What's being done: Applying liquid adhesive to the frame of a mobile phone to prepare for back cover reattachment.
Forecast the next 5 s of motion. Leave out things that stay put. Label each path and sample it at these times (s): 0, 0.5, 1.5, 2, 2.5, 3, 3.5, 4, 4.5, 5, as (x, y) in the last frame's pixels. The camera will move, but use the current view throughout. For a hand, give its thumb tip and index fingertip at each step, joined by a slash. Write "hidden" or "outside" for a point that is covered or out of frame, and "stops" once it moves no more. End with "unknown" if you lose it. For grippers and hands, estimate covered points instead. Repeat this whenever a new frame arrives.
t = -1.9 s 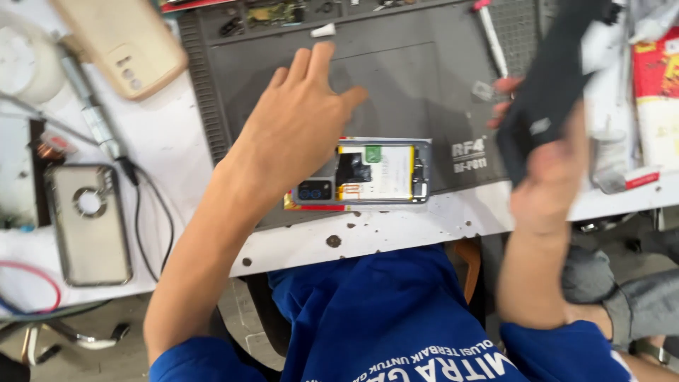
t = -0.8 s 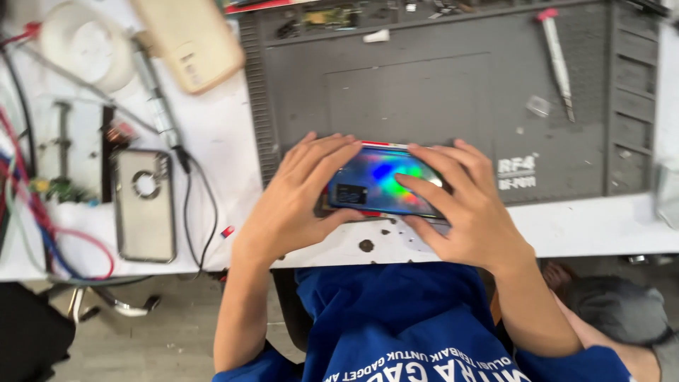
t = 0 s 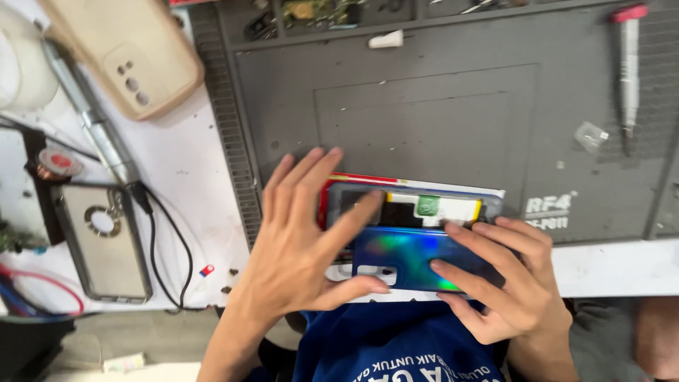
iridescent blue phone back cover with dark inner side: (426, 261) (433, 258) (408, 255) (403, 249) (418, 250) (495, 120) stops
white and red glue tube: outside outside outside outside outside outside outside (485, 135) (475, 149) (464, 158)
left hand: (390, 288)/(377, 195) (424, 225)/(417, 183) (423, 179)/(411, 188) (398, 173)/(406, 196) (313, 197)/(317, 202) (346, 257)/(347, 269) (428, 285)/(438, 295) (413, 145)/(420, 137) (407, 145)/(417, 146) (394, 156)/(397, 165)
right hand: (442, 289)/(434, 265) (442, 271)/(429, 257) (446, 264)/(423, 254) (445, 271)/(431, 259) (490, 309)/(480, 271) (665, 175)/outside (651, 204)/outside (440, 135)/(471, 118) (450, 142)/(457, 137) (450, 158)/(441, 153)

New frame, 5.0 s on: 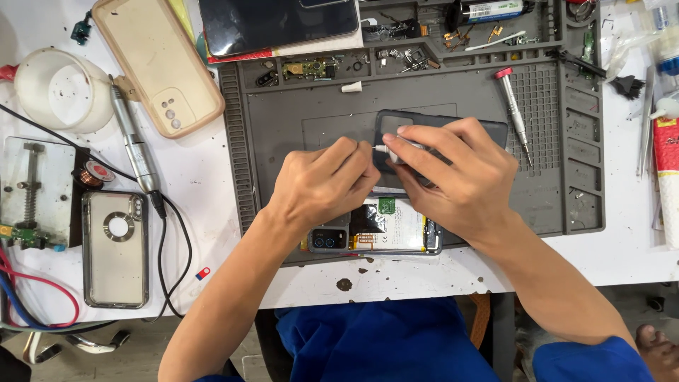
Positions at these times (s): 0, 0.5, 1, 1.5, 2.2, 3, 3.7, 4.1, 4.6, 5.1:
white and red glue tube: (410, 155) (421, 154) (439, 145) (440, 151) (405, 155) (417, 152) (453, 147) (476, 122) (493, 102) (458, 96)
opened phone with exposed battery: (376, 225) (376, 225) (376, 225) (376, 225) (376, 225) (376, 225) (376, 225) (376, 225) (381, 215) (382, 203)
left hand: (359, 149)/(361, 156) (261, 129)/(262, 135) (266, 86)/(271, 97) (358, 127)/(358, 133) (364, 134)/(374, 133) (252, 123)/(254, 143) (334, 129)/(313, 117) (379, 263)/(395, 189) (383, 251)/(389, 185) (389, 261)/(395, 166)
right hand: (394, 143)/(387, 139) (409, 134)/(404, 135) (413, 141)/(430, 109) (477, 137)/(433, 95) (392, 164)/(387, 128) (401, 162)/(394, 132) (433, 134)/(431, 103) (499, 117)/(450, 80) (500, 80)/(493, 83) (453, 120)/(474, 60)

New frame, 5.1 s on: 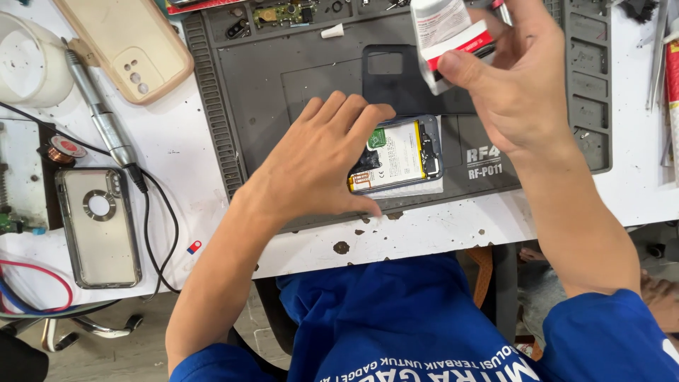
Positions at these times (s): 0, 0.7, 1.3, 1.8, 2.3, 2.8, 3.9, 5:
white and red glue tube: (448, 32) (361, 79) (355, 122) (373, 126) (387, 135) (342, 143) (358, 81) (370, 95)
left hand: (384, 221)/(383, 117) (369, 101)/(377, 83) (376, 151)/(373, 141) (345, 138)/(351, 149) (358, 136)/(351, 154) (320, 155)/(324, 147) (359, 104)/(387, 113) (374, 118)/(383, 98)
right hand: (442, 55)/outside (375, 131)/(382, 108) (372, 167)/(378, 150) (376, 140)/(383, 118) (379, 134)/(398, 133) (408, 126)/(393, 128) (382, 97)/(387, 98) (404, 130)/(389, 106)

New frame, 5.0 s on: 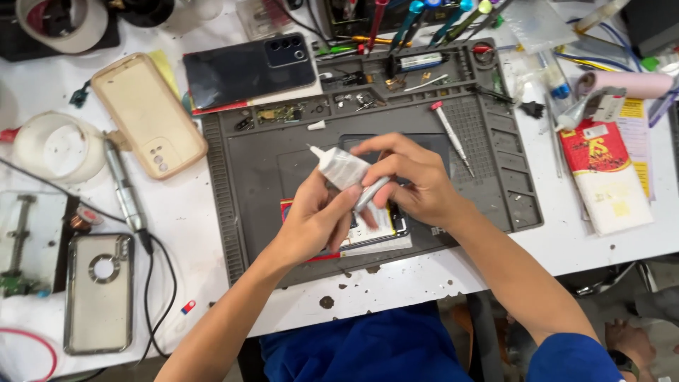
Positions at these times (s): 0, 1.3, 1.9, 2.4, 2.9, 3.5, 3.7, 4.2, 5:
white and red glue tube: (349, 173) (354, 174) (311, 217) (303, 220) (307, 223) (308, 223) (310, 221) (309, 216) (310, 212)
left hand: (353, 190)/(359, 175) (307, 201)/(277, 157) (265, 140)/(251, 158) (270, 138)/(267, 152) (263, 132)/(266, 139) (263, 133)/(261, 144) (265, 134)/(264, 148) (237, 121)/(246, 134) (245, 124)/(251, 134)
right hand: (374, 197)/(363, 180) (354, 187)/(348, 166) (318, 210)/(301, 212) (302, 219)/(298, 215) (321, 209)/(304, 215) (325, 208)/(305, 215) (329, 206)/(306, 213) (329, 205)/(305, 210) (338, 202)/(303, 204)

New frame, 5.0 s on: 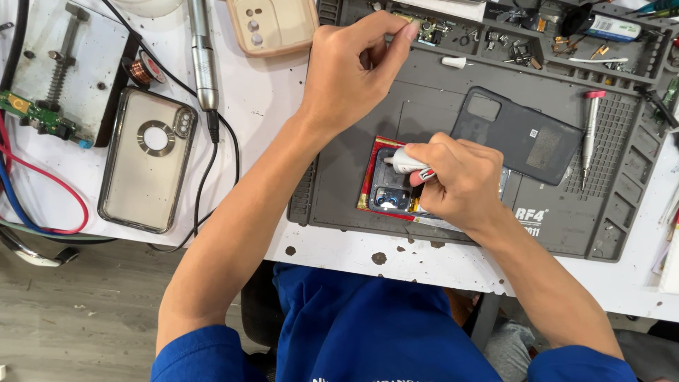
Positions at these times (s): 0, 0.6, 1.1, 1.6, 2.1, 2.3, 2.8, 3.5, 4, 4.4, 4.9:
white and red glue tube: (411, 163) (414, 161) (418, 155) (419, 154) (424, 154) (425, 153) (428, 155) (432, 156) (435, 157) (439, 157) (447, 157)
left hand: (408, 29)/(405, 45) (409, 31)/(405, 47) (412, 34)/(409, 47) (415, 31)/(409, 50) (419, 37)/(412, 55) (419, 40)/(411, 57) (421, 48)/(416, 63) (422, 50)/(418, 62) stops
right hand: (444, 164)/(412, 154) (437, 155)/(416, 152) (457, 170)/(418, 146) (458, 164)/(420, 148) (465, 172)/(426, 146) (463, 170)/(427, 146) (465, 170)/(429, 149) (469, 173)/(434, 146) (473, 176)/(437, 147) (476, 175)/(441, 148) (484, 172)/(448, 148)

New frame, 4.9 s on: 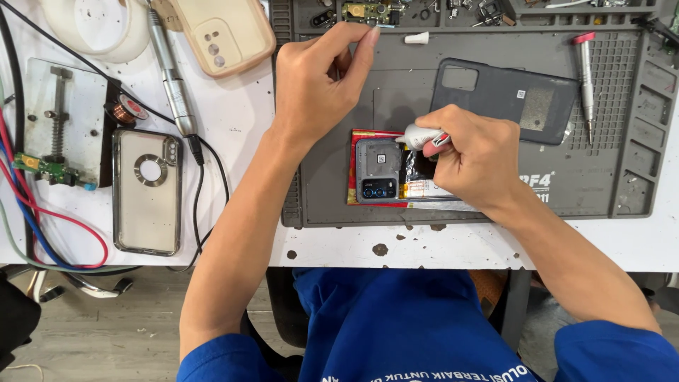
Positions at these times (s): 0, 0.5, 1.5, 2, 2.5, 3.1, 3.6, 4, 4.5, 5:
white and red glue tube: (424, 137) (431, 136) (441, 135) (445, 135) (449, 134) (454, 133) (459, 132) (461, 132) (465, 131) (470, 130)
right hand: (466, 145)/(422, 127) (473, 146)/(430, 125) (485, 148)/(441, 124) (490, 148)/(445, 125) (494, 144)/(450, 124) (498, 143)/(456, 126) (502, 138)/(460, 123) (504, 137)/(463, 123) (511, 138)/(467, 124) (519, 138)/(473, 124)

